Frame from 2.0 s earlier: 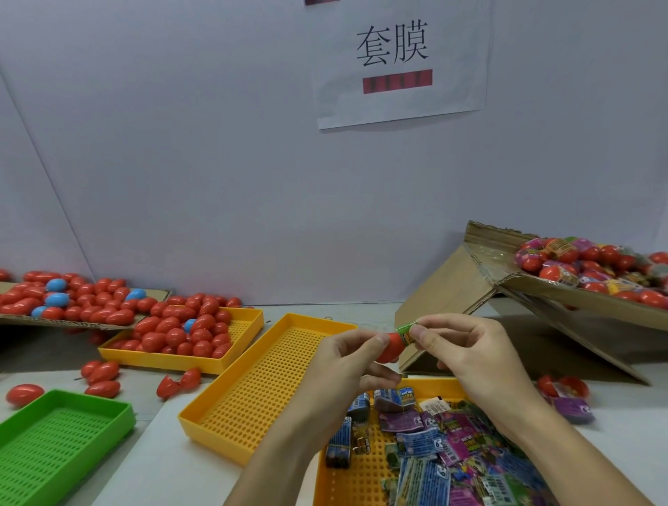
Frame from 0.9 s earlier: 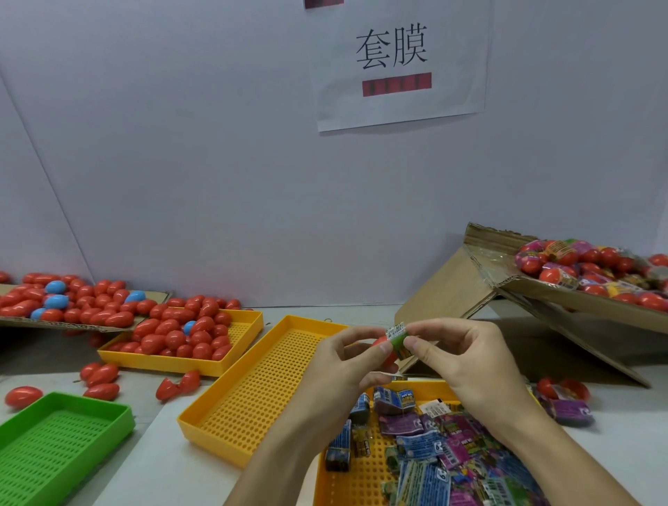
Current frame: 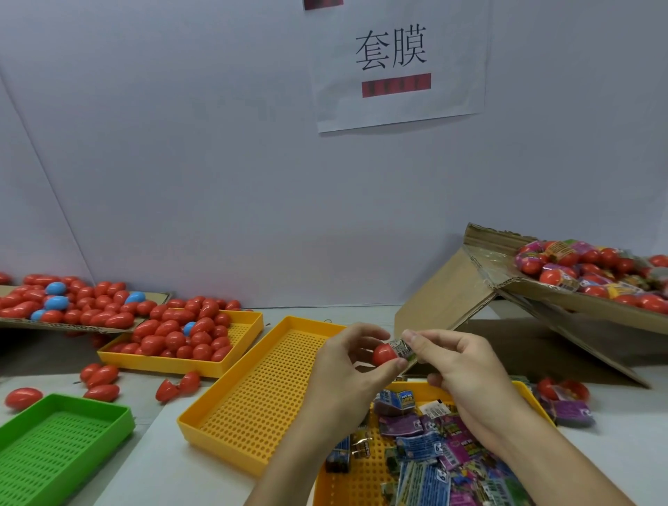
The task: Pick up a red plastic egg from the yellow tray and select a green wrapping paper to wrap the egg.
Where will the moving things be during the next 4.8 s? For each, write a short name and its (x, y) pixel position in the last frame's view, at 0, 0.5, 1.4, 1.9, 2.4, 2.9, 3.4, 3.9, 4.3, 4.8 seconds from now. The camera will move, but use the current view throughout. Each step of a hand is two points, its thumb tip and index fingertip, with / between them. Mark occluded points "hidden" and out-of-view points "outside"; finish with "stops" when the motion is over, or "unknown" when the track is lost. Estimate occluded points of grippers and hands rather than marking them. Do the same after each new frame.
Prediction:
red plastic egg: (386, 355) (385, 358) (383, 359) (381, 354) (375, 339) (382, 339) (393, 340) (388, 344) (385, 348) (377, 346)
green printed wrapper sleeve: (402, 349) (398, 353) (396, 353) (391, 350) (386, 327) (389, 329) (393, 332) (387, 338) (381, 339) (374, 341)
left hand: (409, 360)/(393, 335) (415, 365)/(393, 343) (412, 372)/(390, 350) (410, 358)/(400, 343) (395, 340)/(381, 326) (400, 343)/(383, 327) (382, 328)/(384, 330) (392, 327)/(396, 332) (398, 331)/(406, 367) (398, 334)/(399, 356)
right hand: (407, 334)/(397, 335) (402, 335)/(390, 334) (402, 342)/(393, 342) (397, 344)/(394, 347) (391, 343)/(390, 324) (377, 363)/(392, 327) (383, 355)/(391, 321) (374, 359)/(384, 327) (388, 358)/(383, 326) (373, 367)/(373, 331)

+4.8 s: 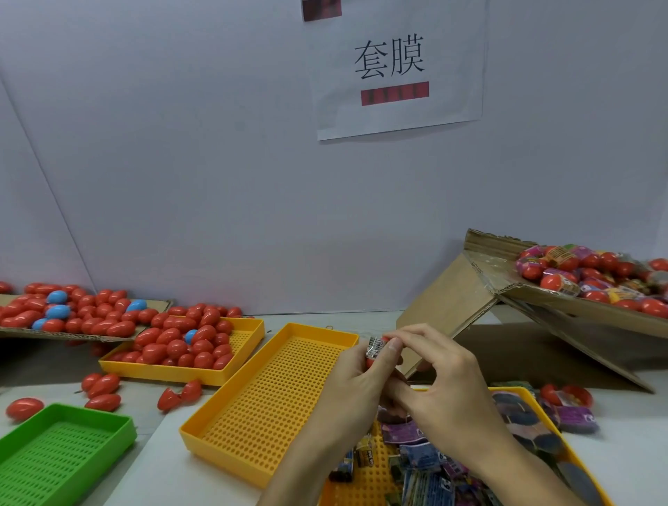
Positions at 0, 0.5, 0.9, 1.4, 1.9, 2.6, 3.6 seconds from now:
red plastic egg: (380, 354) (383, 355) (376, 359) (386, 358) (390, 350) (398, 349) (386, 354)
green printed wrapper sleeve: (377, 348) (380, 347) (379, 350) (388, 351) (391, 347) (399, 349) (388, 351)
left hand: (400, 341)/(402, 363) (403, 340)/(407, 369) (413, 349)/(400, 369) (376, 325)/(412, 351) (374, 331)/(418, 349) (394, 332)/(418, 345) (383, 329)/(406, 347)
right hand: (376, 374)/(375, 338) (382, 370)/(380, 338) (378, 375)/(379, 339) (376, 378)/(378, 340) (382, 370)/(385, 331) (389, 365)/(389, 325) (379, 375)/(379, 333)

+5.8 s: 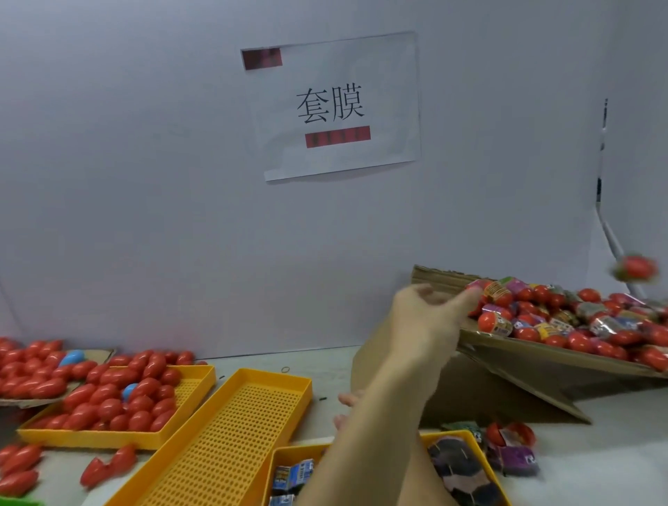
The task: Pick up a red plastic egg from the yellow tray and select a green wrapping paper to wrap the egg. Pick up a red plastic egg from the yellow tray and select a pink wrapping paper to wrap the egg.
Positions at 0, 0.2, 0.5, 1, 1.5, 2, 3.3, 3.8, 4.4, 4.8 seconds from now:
red plastic egg: (145, 389) (145, 389) (145, 389) (185, 365) (227, 339) (290, 403) (285, 407) (300, 419) (281, 412) (288, 415)
pink printed wrapper sleeve: (349, 492) (349, 492) (349, 492) (349, 492) (349, 492) (338, 493) (359, 434) (361, 414) (355, 416) (357, 410)

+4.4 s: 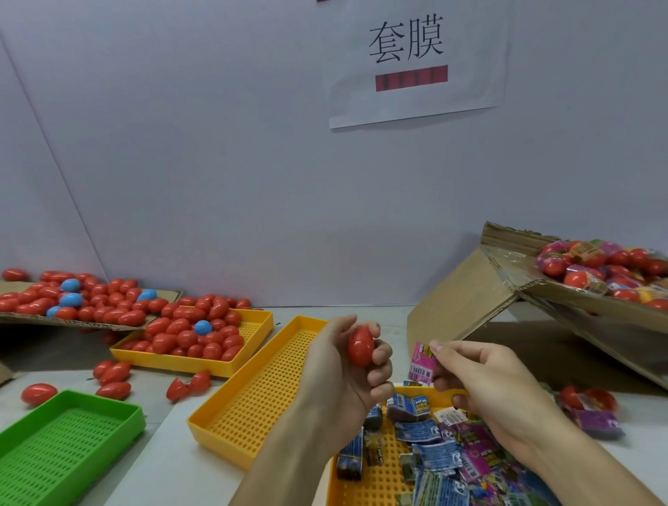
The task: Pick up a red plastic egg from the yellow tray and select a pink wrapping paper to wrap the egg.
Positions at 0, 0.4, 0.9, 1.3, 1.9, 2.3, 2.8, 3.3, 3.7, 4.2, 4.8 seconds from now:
red plastic egg: (361, 346) (370, 349) (369, 345) (373, 358) (371, 353) (363, 350) (370, 353) (378, 358) (377, 359) (380, 363) (372, 354)
pink printed wrapper sleeve: (423, 364) (423, 359) (421, 356) (419, 350) (412, 346) (409, 358) (407, 347) (416, 368) (411, 345) (411, 358) (407, 357)
left hand: (365, 320)/(380, 338) (380, 332)/(390, 338) (364, 325)/(378, 324) (416, 349)/(415, 359) (398, 334)/(410, 354) (389, 332)/(403, 345) (418, 349)/(403, 340) (425, 352)/(420, 350) (420, 349)/(417, 359) (411, 353)/(412, 358) (399, 341)/(404, 344)
right hand: (428, 343)/(419, 361) (429, 341)/(420, 350) (430, 340)/(420, 346) (427, 341)/(417, 341) (429, 352)/(417, 339) (416, 351)/(418, 331) (415, 349)/(419, 322) (405, 367)/(398, 346) (414, 353)/(402, 361) (418, 344)/(403, 359) (418, 336)/(398, 369)

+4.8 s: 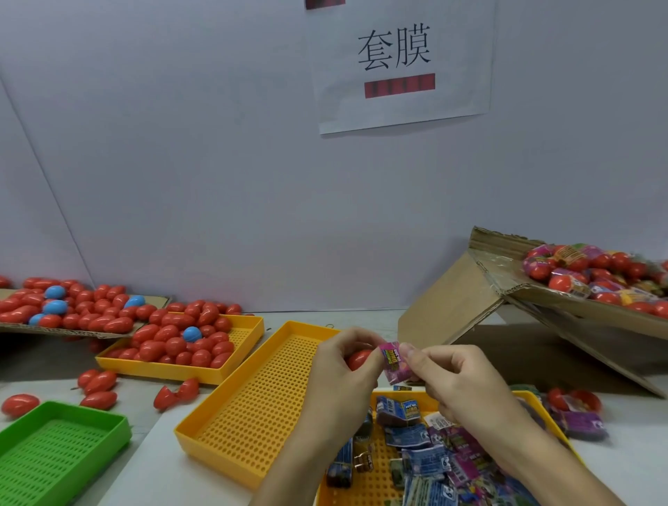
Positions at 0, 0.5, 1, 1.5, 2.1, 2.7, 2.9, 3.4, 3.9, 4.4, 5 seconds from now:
red plastic egg: (360, 360) (372, 363) (366, 360) (382, 352) (390, 351) (396, 348) (396, 350) (392, 350) (392, 357) (400, 359) (402, 364)
pink printed wrapper sleeve: (396, 362) (407, 365) (398, 365) (425, 351) (420, 339) (410, 341) (409, 343) (405, 344) (408, 351) (419, 355) (418, 360)
left hand: (388, 346)/(392, 349) (396, 355)/(407, 357) (392, 352)/(399, 348) (401, 357)/(383, 332) (405, 359)/(388, 336) (416, 363)/(397, 340) (414, 361)/(399, 340) (408, 353)/(398, 332) (412, 364)/(399, 333) (422, 366)/(403, 335) (428, 375)/(406, 343)
right hand: (405, 342)/(387, 375) (406, 351)/(396, 352) (402, 350)/(389, 358) (428, 339)/(422, 343) (429, 334)/(423, 329) (422, 340)/(415, 331) (420, 342)/(414, 331) (414, 351)/(408, 334) (419, 338)/(412, 338) (424, 340)/(410, 338) (419, 345)/(411, 345)

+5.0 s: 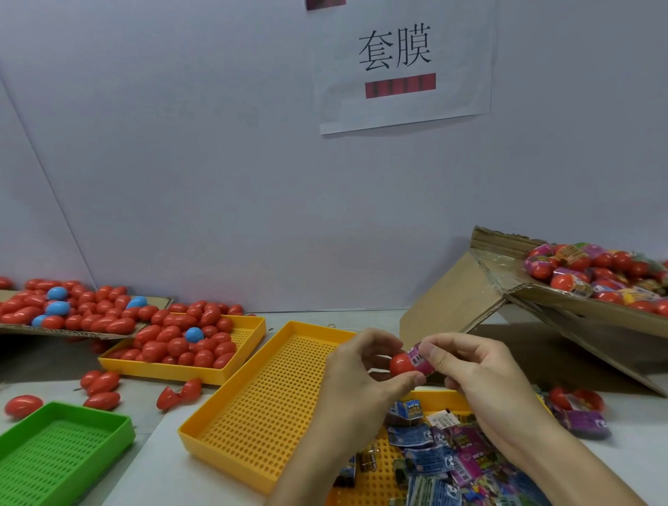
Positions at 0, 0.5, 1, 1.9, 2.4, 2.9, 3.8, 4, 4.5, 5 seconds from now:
red plastic egg: (405, 364) (401, 361) (393, 346) (400, 350) (405, 350) (392, 363) (399, 359) (400, 357) (397, 357) (403, 356)
pink printed wrapper sleeve: (421, 360) (414, 354) (402, 336) (402, 342) (404, 343) (393, 357) (393, 355) (394, 350) (398, 352) (405, 351)
left hand: (431, 375)/(409, 343) (427, 365)/(417, 344) (411, 348)/(402, 335) (398, 336)/(405, 328) (399, 337)/(413, 337) (416, 357)/(422, 381) (411, 340)/(421, 378) (412, 334)/(423, 373) (386, 329)/(423, 357) (396, 328)/(437, 353)
right hand: (422, 344)/(413, 345) (418, 343)/(412, 341) (382, 371)/(403, 328) (390, 367)/(396, 333) (401, 359)/(402, 326) (400, 373)/(387, 344) (385, 380)/(379, 335) (390, 372)/(383, 335) (382, 383)/(381, 341) (392, 372)/(388, 338)

